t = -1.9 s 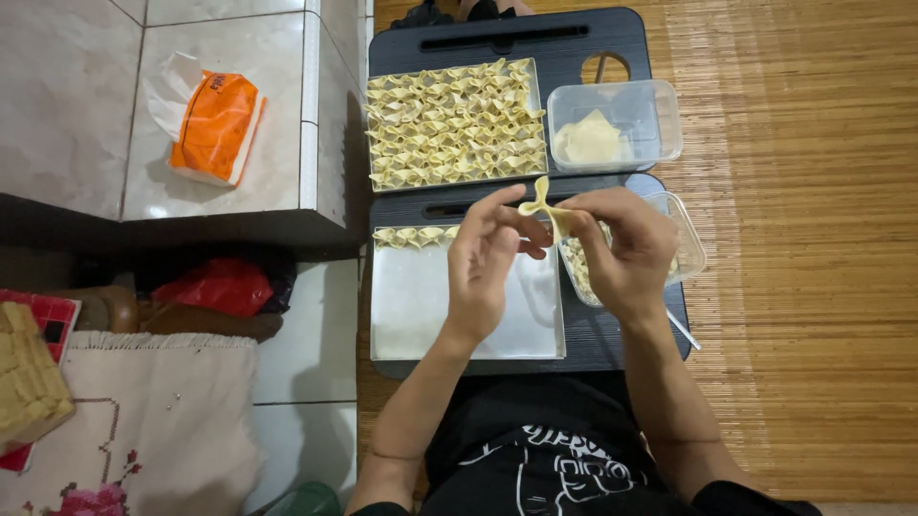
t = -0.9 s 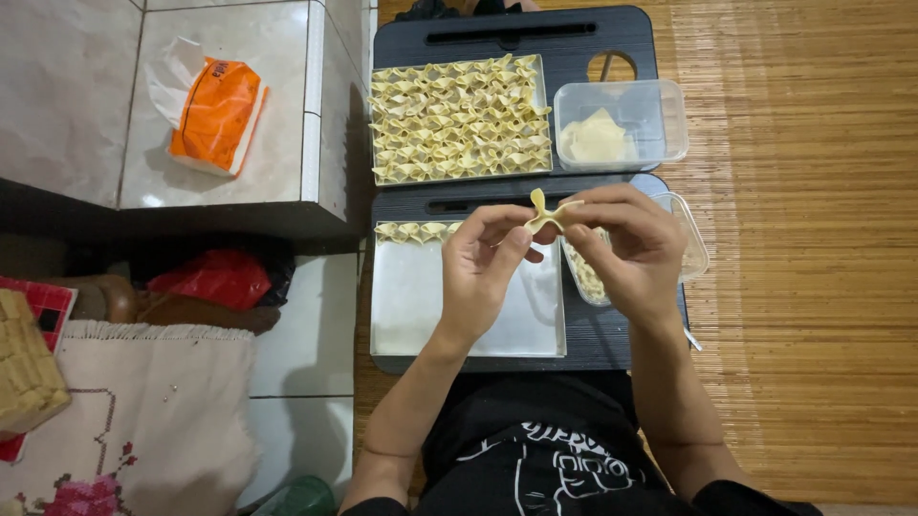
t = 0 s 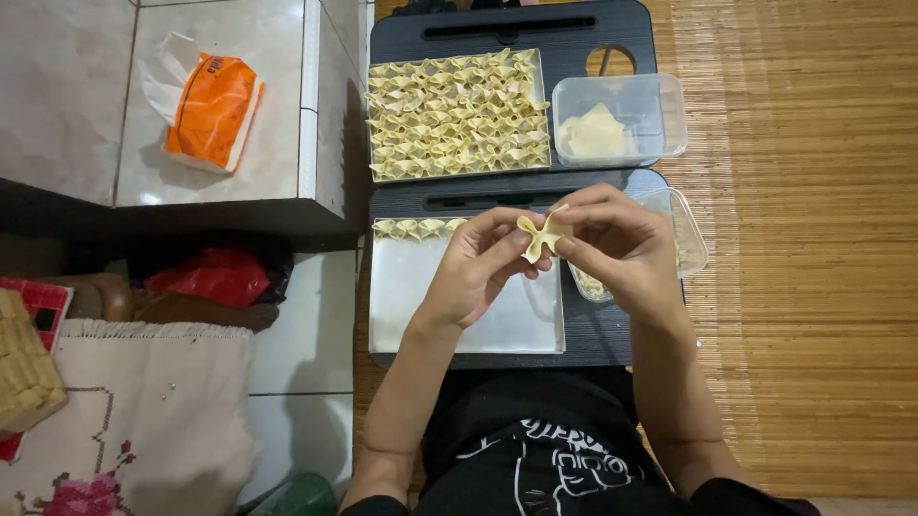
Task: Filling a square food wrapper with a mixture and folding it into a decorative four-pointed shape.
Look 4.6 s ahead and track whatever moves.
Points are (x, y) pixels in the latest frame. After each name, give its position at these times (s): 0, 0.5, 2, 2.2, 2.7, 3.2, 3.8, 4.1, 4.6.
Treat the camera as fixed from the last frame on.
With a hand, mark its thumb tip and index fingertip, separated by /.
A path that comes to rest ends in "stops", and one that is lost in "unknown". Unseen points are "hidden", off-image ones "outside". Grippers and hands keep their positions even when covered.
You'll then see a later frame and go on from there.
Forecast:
four-pointed folded dumpling: (542, 236) (540, 242) (570, 238) (569, 239) (568, 240) (563, 230) (564, 242) (565, 240) (562, 221)
left hand: (522, 236)/(538, 220) (518, 241)/(531, 226) (564, 241)/(558, 221) (562, 243)/(557, 227) (563, 244)/(555, 231) (552, 246)/(552, 226) (563, 239)/(530, 229) (562, 237)/(534, 232) (555, 243)/(530, 223)
right hand: (554, 244)/(556, 216) (571, 245)/(559, 227) (566, 234)/(567, 221) (568, 232)/(566, 223) (567, 231)/(566, 225) (566, 230)/(575, 222) (563, 238)/(563, 231) (566, 238)/(565, 231) (565, 231)/(574, 222)

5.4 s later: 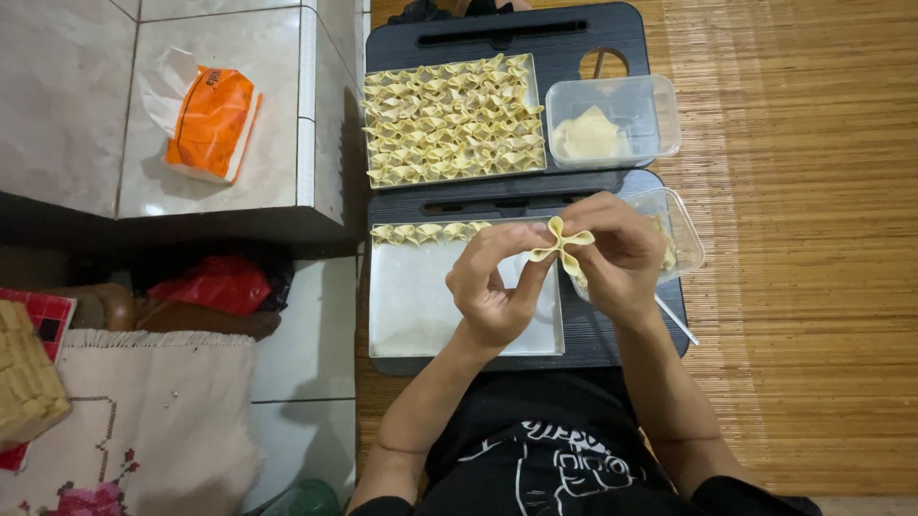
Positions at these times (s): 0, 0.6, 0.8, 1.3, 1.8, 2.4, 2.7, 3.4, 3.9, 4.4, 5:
four-pointed folded dumpling: (561, 244) (550, 230) (555, 239) (550, 242) (540, 232) (552, 247) (554, 244) (533, 228) (551, 236) (545, 243) (527, 230)
left hand: (559, 244)/(532, 228) (545, 247)/(515, 229) (542, 246)/(512, 216) (550, 237)/(526, 226) (535, 233)/(511, 224) (550, 250)/(523, 228) (553, 252)/(529, 226) (531, 235)/(499, 223) (541, 249)/(507, 227) (549, 243)/(520, 225) (529, 232)/(496, 224)
right hand: (561, 240)/(561, 231) (547, 243)/(561, 232) (555, 235)/(562, 228) (550, 240)/(547, 230) (551, 234)/(559, 214) (553, 246)/(557, 238) (554, 244)/(554, 234) (550, 241)/(562, 220) (556, 239)/(558, 230) (550, 245)/(551, 233) (531, 263)/(548, 232)

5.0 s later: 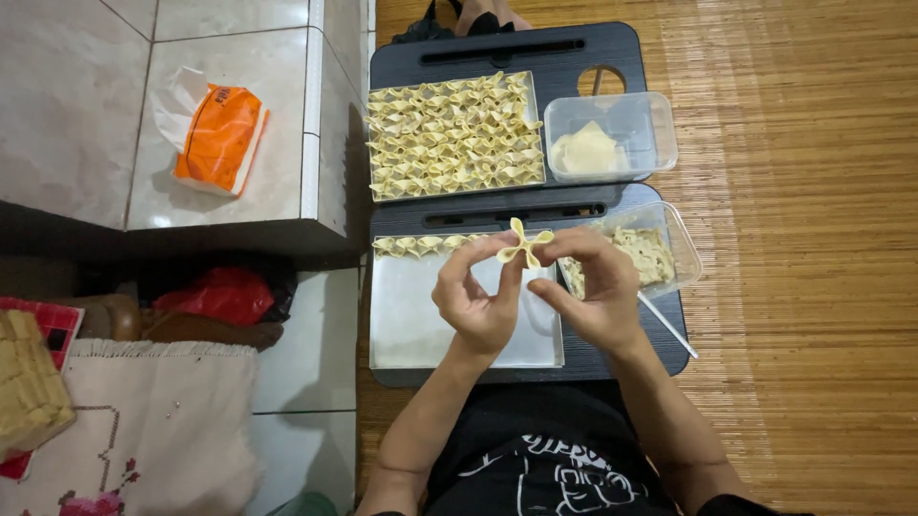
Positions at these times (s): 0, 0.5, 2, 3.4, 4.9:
four-pointed folded dumpling: (525, 245) (548, 265) stops
left hand: (526, 248)/(494, 240) (549, 267)/(513, 244) (541, 263)/(517, 241) (544, 270)/(510, 252) (542, 270)/(509, 249)
right hand: (530, 278)/(545, 247) (553, 259)/(554, 255) (542, 266)/(547, 258) (545, 267)/(550, 255) (549, 269)/(554, 260)

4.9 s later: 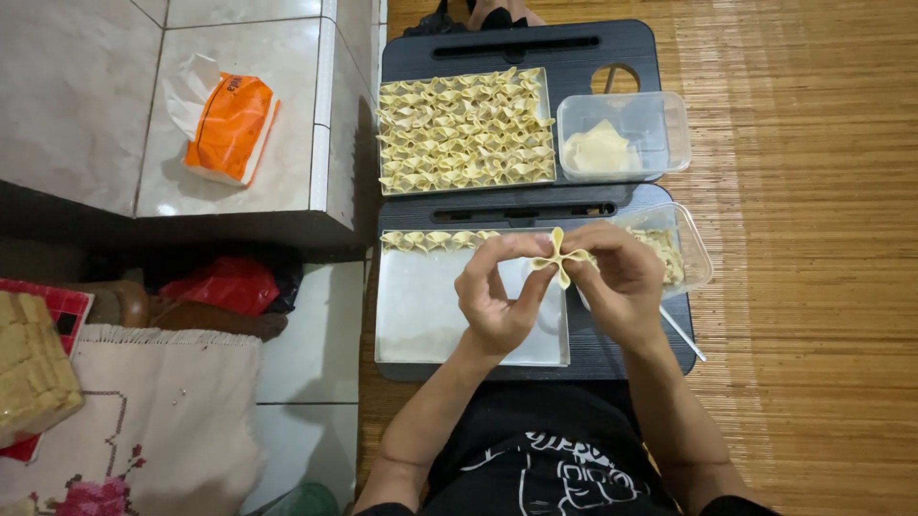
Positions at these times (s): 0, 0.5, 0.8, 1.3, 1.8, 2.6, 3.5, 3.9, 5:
four-pointed folded dumpling: (558, 258) (547, 253) (545, 250) (557, 255) (522, 233) (504, 256) (511, 239) stops
left hand: (557, 259)/(524, 237) (548, 252)/(519, 239) (545, 252)/(514, 241) (555, 255)/(513, 224) (514, 237)/(469, 194) (479, 280)/(481, 256) (492, 277)/(494, 249) stops
right hand: (561, 260)/(566, 251) (555, 257)/(557, 246) (542, 265)/(556, 252) (557, 254)/(563, 243) (530, 236)/(530, 224) (514, 258)/(514, 253) (509, 249)/(513, 235) (508, 244)/(511, 231) (509, 340)/(503, 330)

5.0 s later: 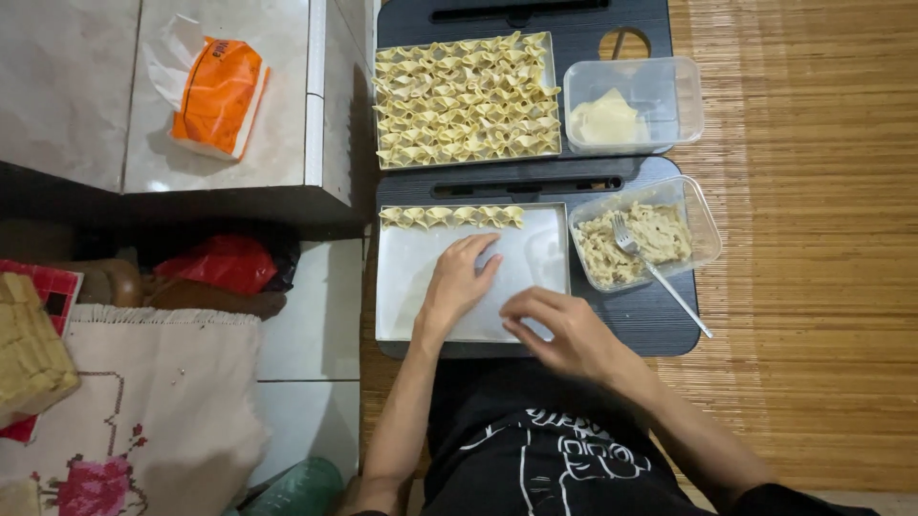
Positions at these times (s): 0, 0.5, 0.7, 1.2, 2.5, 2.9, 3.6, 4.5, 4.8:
clear plastic lid: (634, 103) (634, 103) (634, 103) (635, 100) (800, 163) (791, 219) (767, 237) (761, 238) (757, 238)
left hand: (500, 258)/(499, 237) (521, 259)/(525, 233) (523, 245)/(530, 224) (557, 174)/(563, 152) (591, 116)/(593, 113) (589, 115)/(592, 118) (599, 112)/(600, 120) (597, 117)/(614, 113) (605, 121)/(614, 121)
right hand: (511, 325)/(504, 316) (676, 175)/(678, 169) (643, 141)/(652, 103) (574, 159)/(570, 76) (751, 194)/(825, 84) (751, 231)/(824, 160) (734, 236)/(801, 176) (728, 238)/(795, 176) (725, 237)/(792, 177)

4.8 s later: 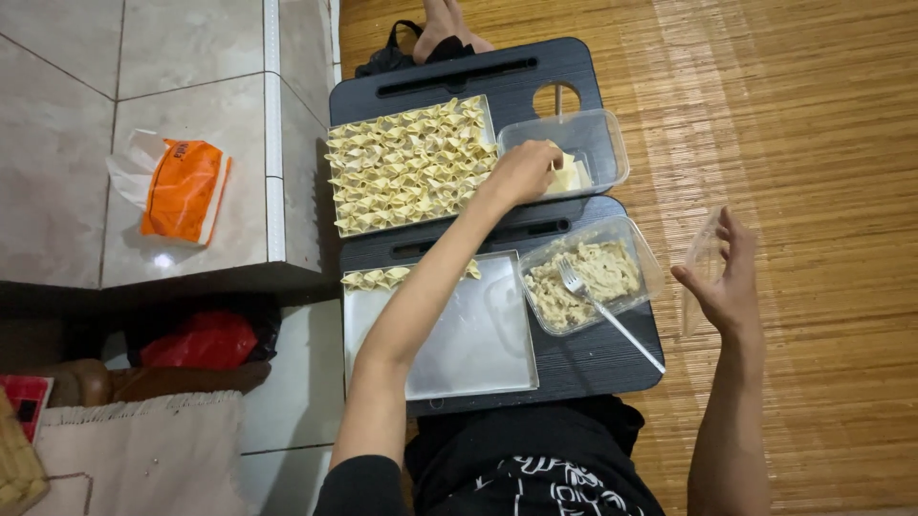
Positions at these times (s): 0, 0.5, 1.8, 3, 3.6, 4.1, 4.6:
clear plastic lid: (701, 267) (699, 212) (563, 152) stops
small stack of square wrappers: (561, 169) (524, 140) (478, 140) (539, 148) (531, 145) (524, 158) (524, 158)
single square wrapper: hidden hidden hidden hidden hidden (464, 229) (473, 330)
metal fork: (602, 310) (602, 310) (602, 310) (602, 310) (602, 310) (601, 299) (593, 276)
left hand: (544, 171)/(554, 169) (516, 141)/(520, 119) (465, 139)/(463, 118) (539, 144)/(532, 136) (513, 134)/(527, 121) (447, 220)/(452, 202) (473, 323)/(465, 289)
right hand: (669, 270)/(723, 205) (658, 232)/(711, 145) (522, 210)/(503, 129) (592, 209)/(604, 144) (641, 313)/(678, 267) (627, 336)/(616, 290) (624, 265)/(616, 258)

